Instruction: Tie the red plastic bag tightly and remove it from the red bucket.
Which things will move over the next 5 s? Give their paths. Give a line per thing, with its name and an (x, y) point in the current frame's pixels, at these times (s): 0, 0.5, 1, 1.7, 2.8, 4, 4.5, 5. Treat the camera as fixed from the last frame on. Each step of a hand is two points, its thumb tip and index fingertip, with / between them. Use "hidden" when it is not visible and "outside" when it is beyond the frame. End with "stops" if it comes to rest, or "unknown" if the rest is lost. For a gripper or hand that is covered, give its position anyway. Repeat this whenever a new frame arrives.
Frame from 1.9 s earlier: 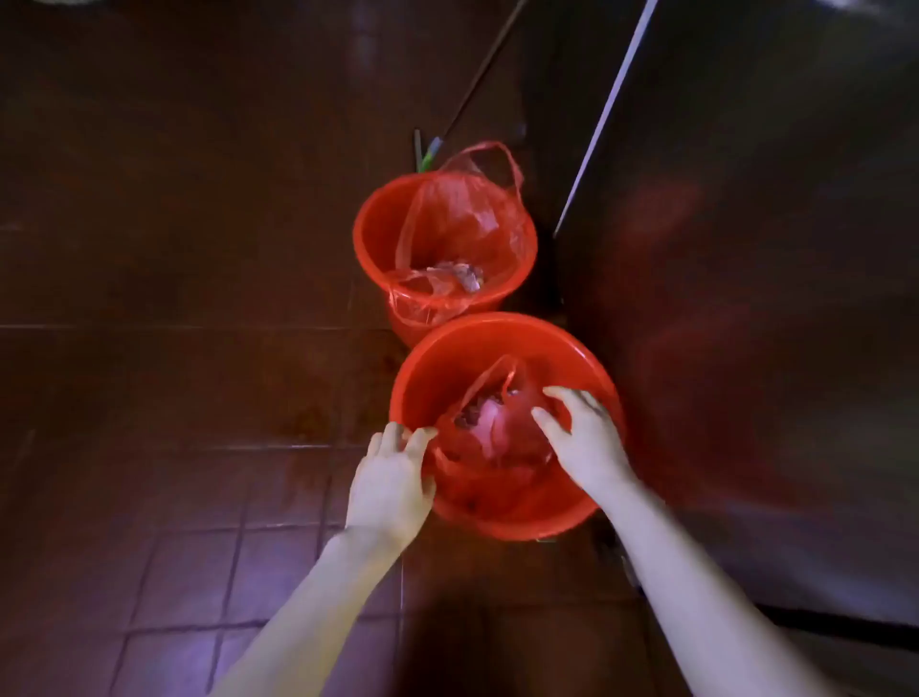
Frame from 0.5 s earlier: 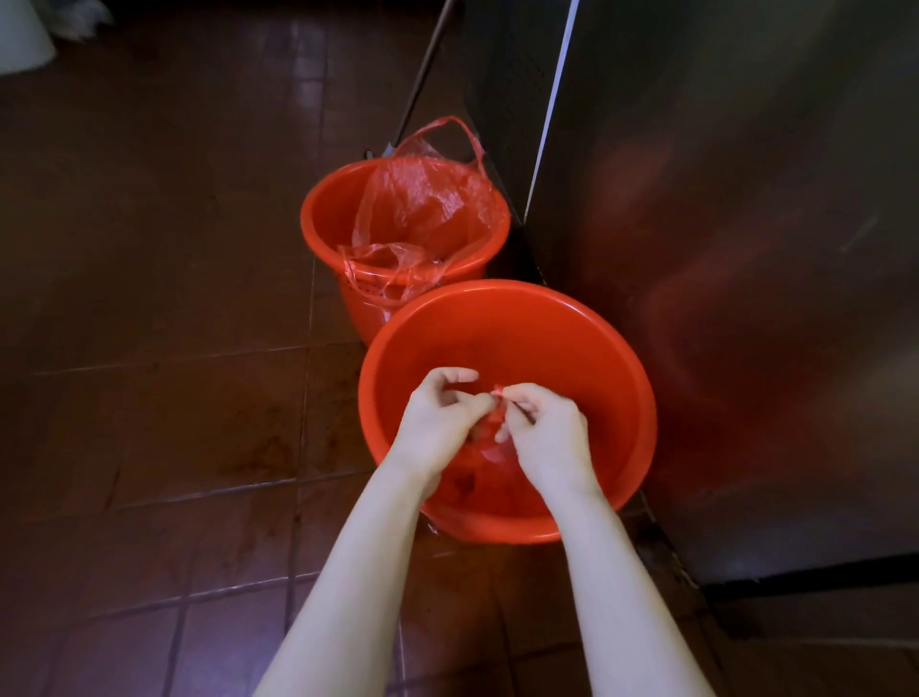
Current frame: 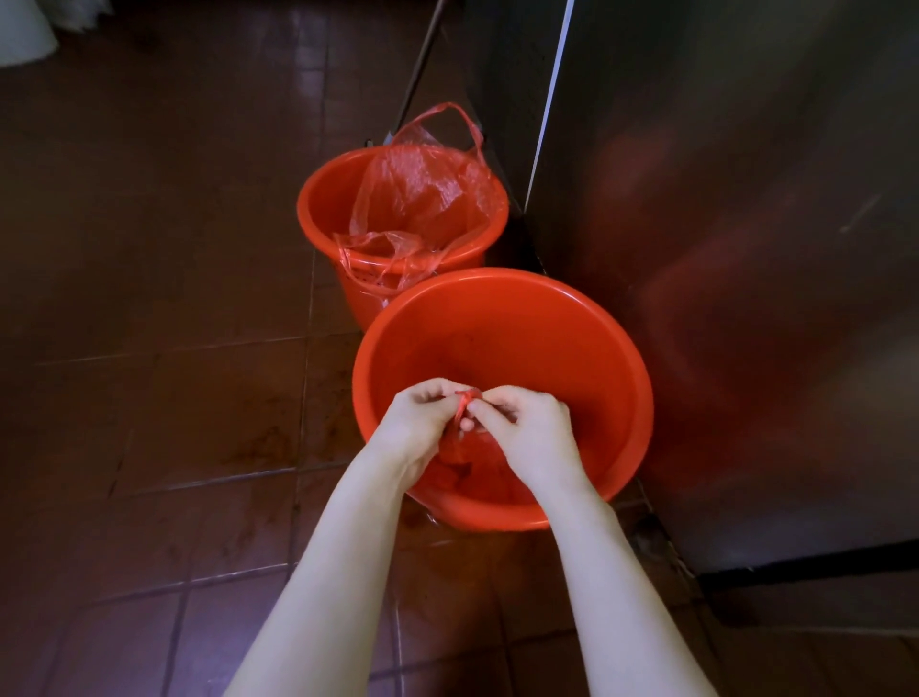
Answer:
red plastic bucket: (503, 400) (503, 400) (503, 400) (503, 400) (503, 400) (503, 400) (503, 400) (417, 430)
red plastic bag with pink contents: (471, 451) (481, 450) (478, 453) (478, 451) (480, 460) (498, 449) (504, 447) (221, 348)
left hand: (462, 398)/(476, 401) (455, 388)/(470, 392) (455, 392)/(463, 384) (449, 367)/(454, 381) (467, 398)/(477, 423) (444, 385)/(414, 399) (436, 447)/(443, 418) (397, 585)/(393, 554)
right hand: (471, 403)/(468, 409) (502, 432)/(496, 389) (495, 427)/(491, 416) (464, 420)/(460, 391) (472, 428)/(476, 408) (541, 396)/(558, 402) (603, 437)/(599, 400) (559, 443)/(568, 396)

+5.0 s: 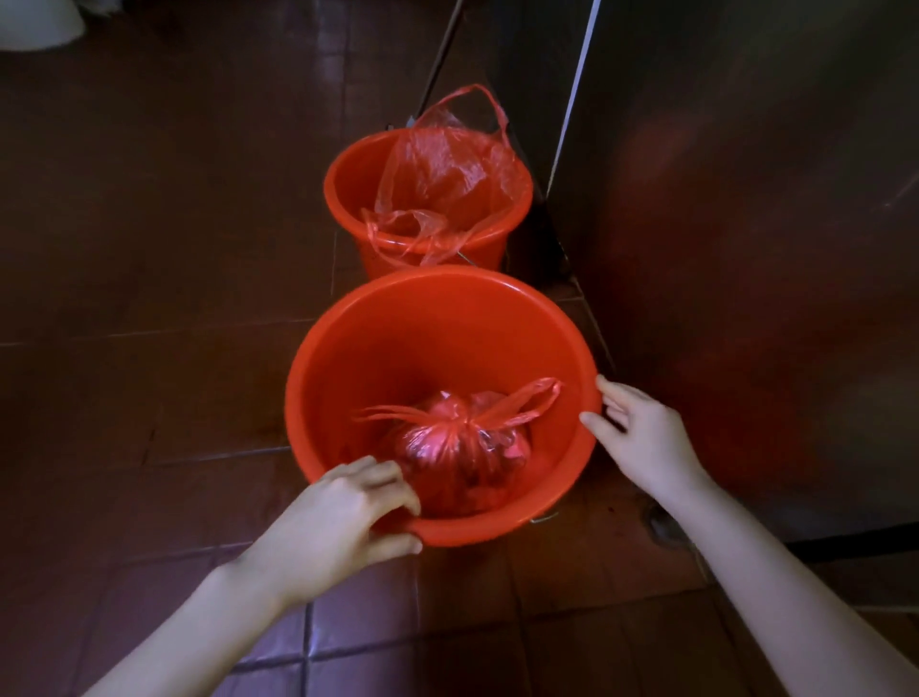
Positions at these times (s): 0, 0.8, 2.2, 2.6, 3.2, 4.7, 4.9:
red plastic bucket: (442, 405) (232, 314) (212, 296) stops
red plastic bucket: (428, 198) (421, 211) (479, 358) (479, 388) (465, 408) stops
red plastic bag with orange contents: (445, 184) (445, 184) (494, 345) (496, 365) (486, 406) (456, 430) (458, 428)
left hand: (425, 548)/(420, 519) (273, 393)/(263, 376) (389, 357)/(381, 378) (354, 292)/(359, 299) (407, 316)/(406, 284) (424, 326)/(434, 336) (420, 330)/(435, 355)
right hand: (583, 421)/(592, 375) (430, 278)/(438, 237) (419, 456)/(415, 430) (502, 509)/(497, 438) (583, 380)/(598, 348) (441, 322)/(428, 357) (458, 315)/(452, 352)

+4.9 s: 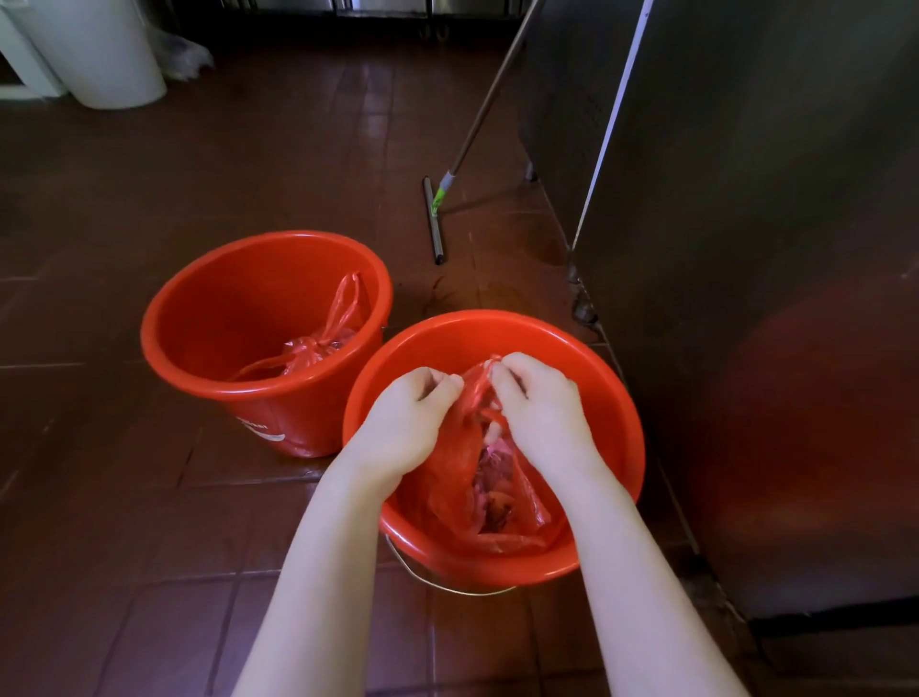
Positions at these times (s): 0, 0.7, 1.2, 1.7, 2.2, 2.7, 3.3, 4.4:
red plastic bag with orange contents: (484, 467) (491, 469) (491, 466) (487, 461) (487, 469) (487, 475) (471, 486) (529, 433)
left hand: (458, 372)/(471, 395) (477, 400)/(458, 398) (461, 372)/(445, 385) (413, 376)/(395, 384) (447, 354)/(436, 370) (381, 425)/(371, 434) (361, 523)/(370, 478) (305, 405)/(323, 368)
right hand: (494, 359)/(488, 393) (491, 402)/(489, 389) (462, 437)/(464, 419) (549, 368)/(539, 377) (516, 344)/(512, 372) (538, 431)/(549, 436) (479, 480)/(467, 420) (565, 418)/(552, 404)

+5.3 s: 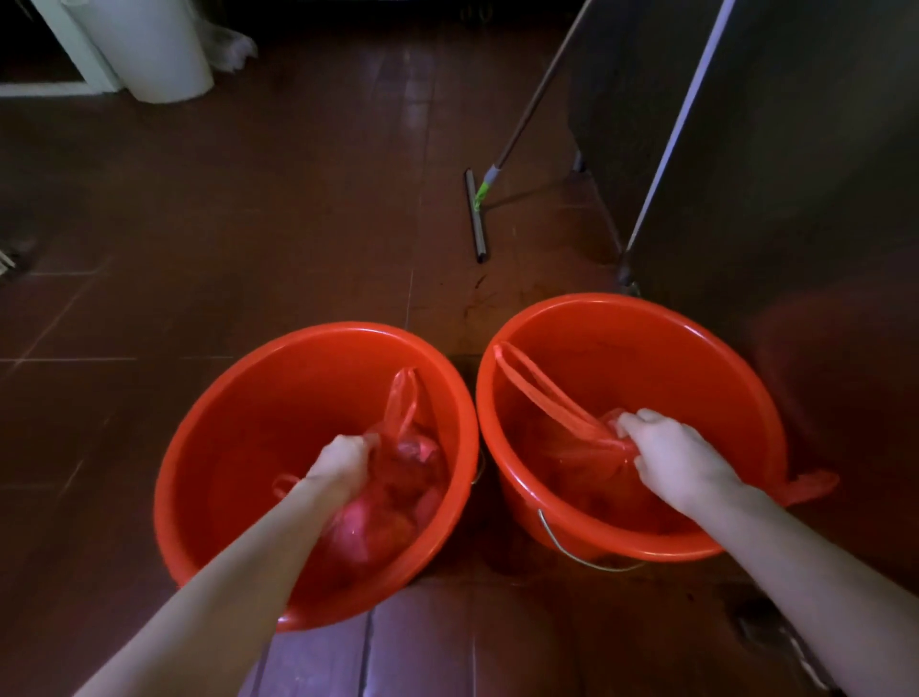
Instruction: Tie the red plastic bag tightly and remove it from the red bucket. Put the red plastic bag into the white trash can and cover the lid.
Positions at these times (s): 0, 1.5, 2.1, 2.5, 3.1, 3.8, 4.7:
red plastic bag with pink contents: (382, 496) hidden outside outside outside outside outside
red plastic bag with orange contents: (600, 467) (268, 122) (211, 69) (251, 16) (276, 7) (288, 12) (309, 118)

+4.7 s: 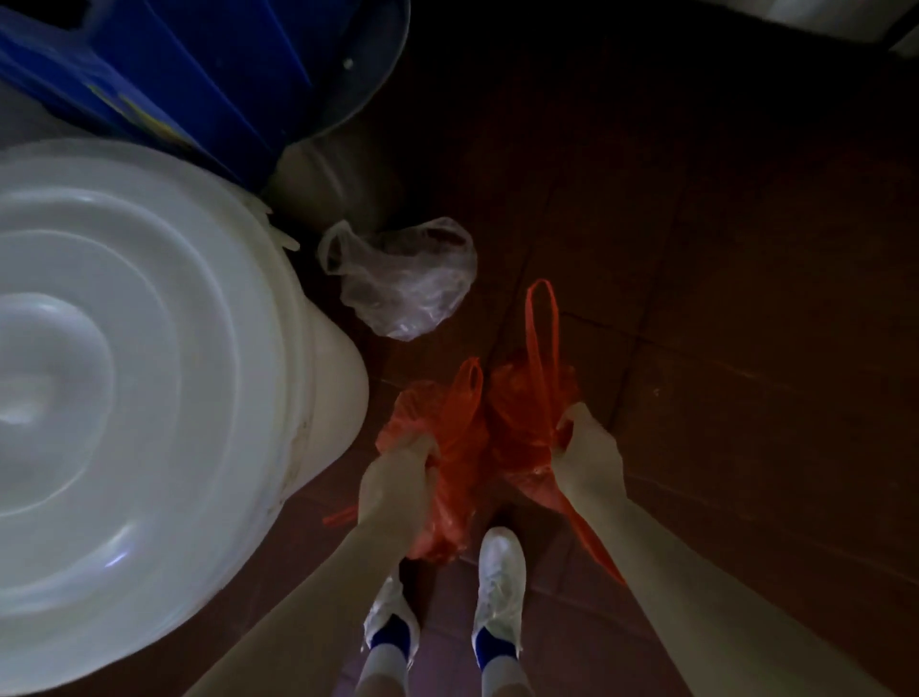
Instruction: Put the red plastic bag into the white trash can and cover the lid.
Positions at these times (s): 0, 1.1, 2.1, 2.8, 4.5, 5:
red plastic bag with pink contents: (438, 463) (419, 454) stops
red plastic bag with orange contents: (534, 424) (536, 398) stops
white round trash can lid: (57, 402) (57, 402) outside outside (206, 653) (206, 653)
left hand: (430, 464)/(437, 456) outside outside outside outside/(256, 670) (417, 487)/(397, 448)
right hand: (561, 443)/(558, 428) (5, 418)/outside outside outside (357, 633)/(352, 597) (541, 452)/(540, 409)

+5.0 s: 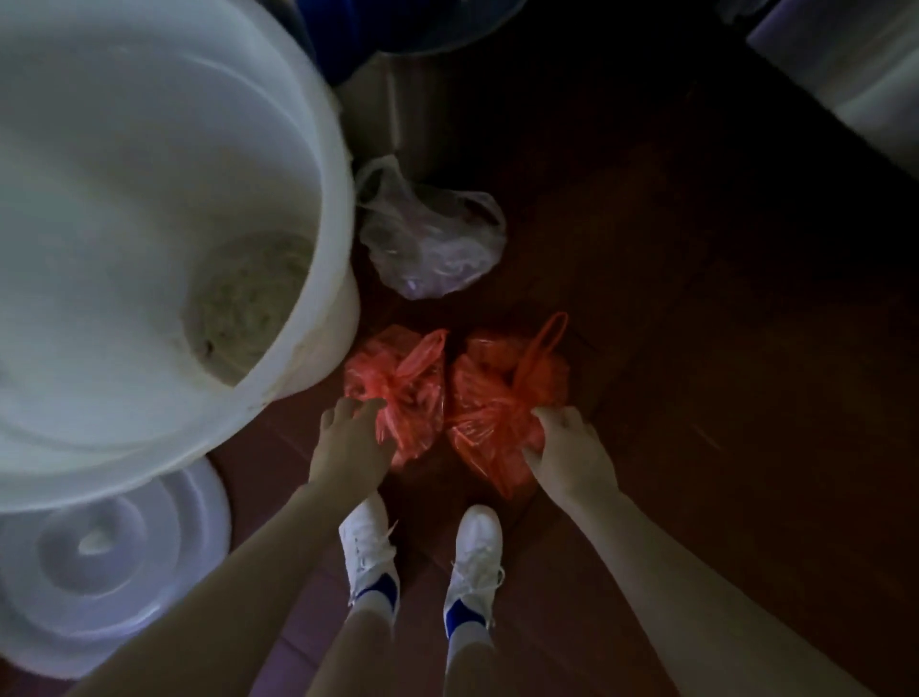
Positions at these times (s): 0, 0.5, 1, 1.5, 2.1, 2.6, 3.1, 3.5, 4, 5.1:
red plastic bag with pink contents: (399, 391) (401, 395) (417, 419) (418, 487) outside (75, 295) (137, 325) (137, 325) (137, 325) hidden
red plastic bag with orange contents: (505, 405) (506, 414) (514, 423) (597, 415) (258, 139) (265, 224) (263, 273) (263, 273) (263, 273) hidden
white round trash can lid: (95, 553) (95, 553) (95, 553) (95, 553) (95, 553) (95, 553) (95, 553) (95, 553) (95, 553) (97, 533)
left hand: (389, 440)/(380, 396) (396, 406)/(403, 366) (425, 401)/(436, 385) (345, 511)/(367, 469) unknown
right hand: (523, 444)/(534, 404) (501, 409)/(508, 383) (540, 423)/(543, 393) (803, 457)/(796, 377) unknown

